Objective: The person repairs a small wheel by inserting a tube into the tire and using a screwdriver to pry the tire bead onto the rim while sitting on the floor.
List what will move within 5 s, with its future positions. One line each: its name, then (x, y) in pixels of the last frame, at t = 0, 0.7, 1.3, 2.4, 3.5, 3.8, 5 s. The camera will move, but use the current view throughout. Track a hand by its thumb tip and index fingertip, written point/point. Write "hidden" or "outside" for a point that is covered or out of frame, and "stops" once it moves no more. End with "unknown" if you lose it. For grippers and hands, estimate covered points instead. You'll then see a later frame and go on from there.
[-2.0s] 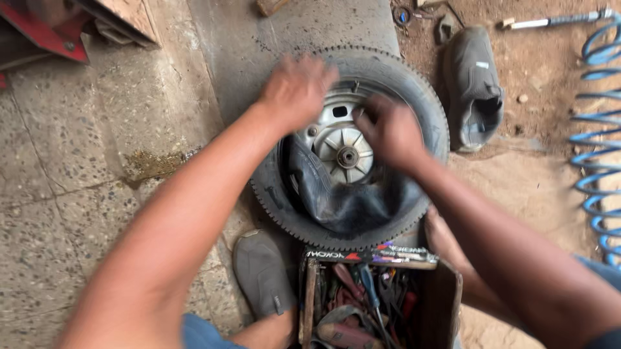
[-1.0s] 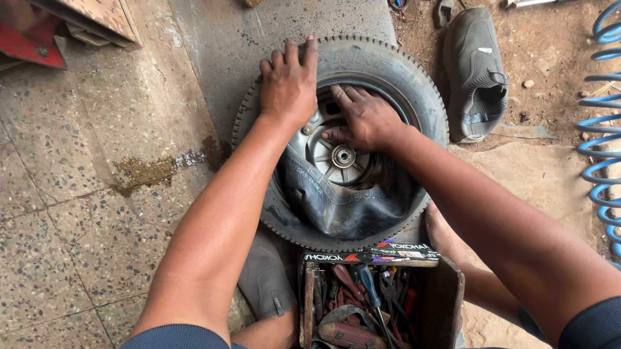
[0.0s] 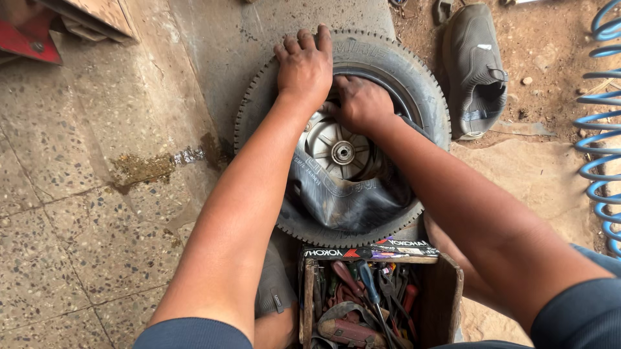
left hand: (322, 59)/(317, 24) (319, 57)/(316, 23) (314, 67)/(315, 23) (312, 71)/(312, 25) (314, 70)/(315, 22) (317, 77)/(317, 26) (316, 76)/(317, 26)
right hand: (325, 109)/(337, 84) (324, 103)/(334, 80) (327, 99)/(333, 76) (326, 96)/(326, 82) (316, 102)/(332, 80) (316, 95)/(330, 86) (328, 90)/(331, 84)

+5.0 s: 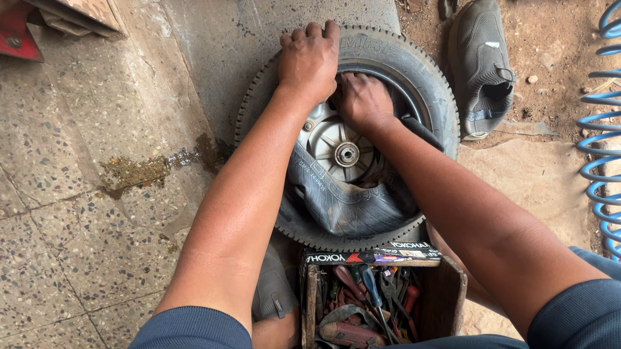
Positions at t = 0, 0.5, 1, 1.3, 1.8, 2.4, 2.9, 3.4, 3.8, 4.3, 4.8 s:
left hand: (323, 73)/(327, 19) (322, 72)/(326, 20) (323, 72)/(327, 18) (322, 71)/(328, 17) (323, 73)/(330, 17) (322, 75)/(328, 17) (322, 76)/(327, 21) (323, 75)/(329, 21) (321, 74)/(328, 22) (323, 72)/(333, 18) (338, 115)/(327, 77)
right hand: (336, 89)/(339, 82) (328, 95)/(338, 86) (326, 101)/(345, 83) (331, 100)/(341, 86) (330, 100)/(340, 80) (335, 93)/(341, 79) (333, 101)/(343, 88) (336, 96)/(332, 80) (335, 103)/(336, 84) (338, 99)/(335, 76) (338, 91)/(339, 82)

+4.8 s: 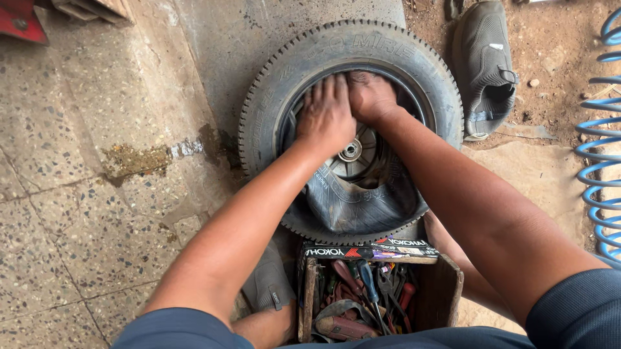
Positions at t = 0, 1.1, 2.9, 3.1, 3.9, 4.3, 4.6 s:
left hand: (345, 111)/(336, 72) (342, 100)/(339, 69) (332, 68)/(334, 35) (329, 44)/(325, 27) (333, 45)/(325, 33) (332, 44)/(330, 43) (332, 46)/(328, 45)
right hand: (345, 87)/(346, 77) (346, 85)/(350, 72) (347, 83)/(347, 74) (339, 81)/(343, 78) (333, 95)/(338, 75) (328, 85)/(333, 79) (326, 86)/(334, 82)

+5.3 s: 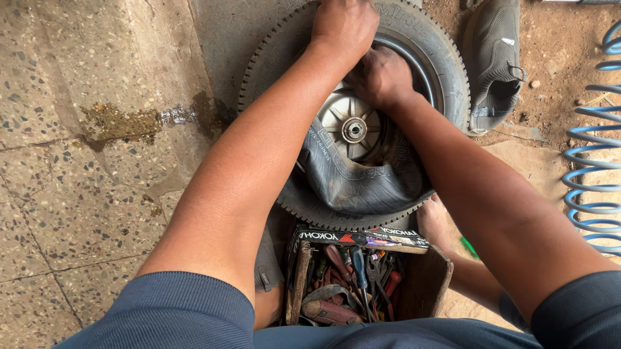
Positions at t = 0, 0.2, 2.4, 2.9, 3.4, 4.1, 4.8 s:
black rubber inner tube: (352, 188) (353, 187) hidden hidden (359, 224) (384, 202) (381, 205)
small wheel with knobby tire and silver rim: (353, 120) (354, 120) hidden hidden (372, 148) (403, 165) (400, 171)

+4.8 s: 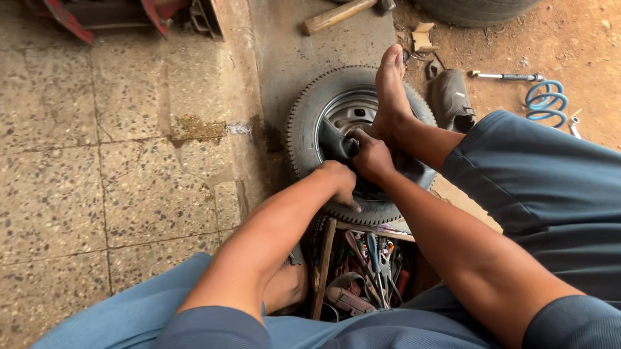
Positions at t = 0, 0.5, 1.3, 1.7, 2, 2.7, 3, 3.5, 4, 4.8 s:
black rubber inner tube: (354, 170) (353, 172) (358, 179) (373, 179) (380, 179) (371, 167) (379, 174) (376, 173) hidden hidden
small wheel with knobby tire and silver rim: (361, 142) (352, 135) (356, 144) (360, 145) (357, 148) (350, 141) (354, 142) (349, 141) (352, 145) (372, 150)
left hand: (357, 214)/(344, 190) (357, 207)/(346, 187) (361, 202)/(341, 188) (363, 194)/(354, 166) (366, 188)/(356, 161) (369, 170)/(356, 160) (370, 192)/(362, 193) (376, 161)/(360, 165) (374, 160)/(372, 154) (344, 156)/(342, 158)
right hand: (355, 154)/(349, 132) (326, 136)/(318, 151) (328, 152)/(311, 129) (342, 156)/(324, 141) (376, 58)/(388, 56) (380, 43)/(388, 48) (398, 47)/(394, 52) (374, 43)/(385, 39) (376, 47)/(384, 42) (367, 52)/(390, 51)

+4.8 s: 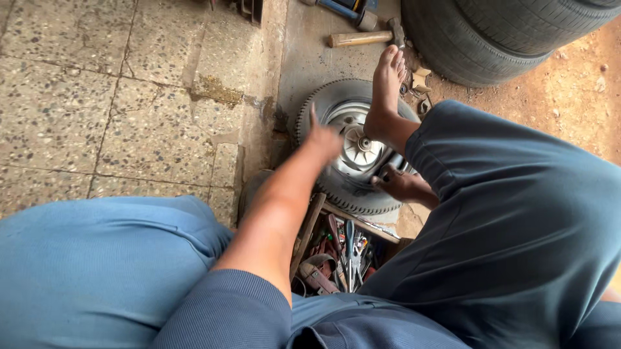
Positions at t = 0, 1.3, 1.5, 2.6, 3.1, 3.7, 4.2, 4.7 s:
small wheel with knobby tire and silver rim: (363, 145) (350, 146) (350, 146) (338, 141) (344, 145) (338, 141) (336, 143) (333, 144)
left hand: (333, 147)/(330, 148) (393, 160)/(391, 169) (393, 163)/(385, 175) (331, 184)/(332, 188) (345, 196)/(348, 196) (344, 185)/(353, 179) (355, 191)/(344, 192) (372, 197)/(350, 188)
right hand: (394, 44)/(409, 57) (407, 40)/(406, 47) (406, 40)/(408, 47) (348, 66)/(393, 53) (358, 102)/(390, 49) (341, 86)/(391, 37) (345, 91)/(383, 40) (345, 93)/(378, 39)

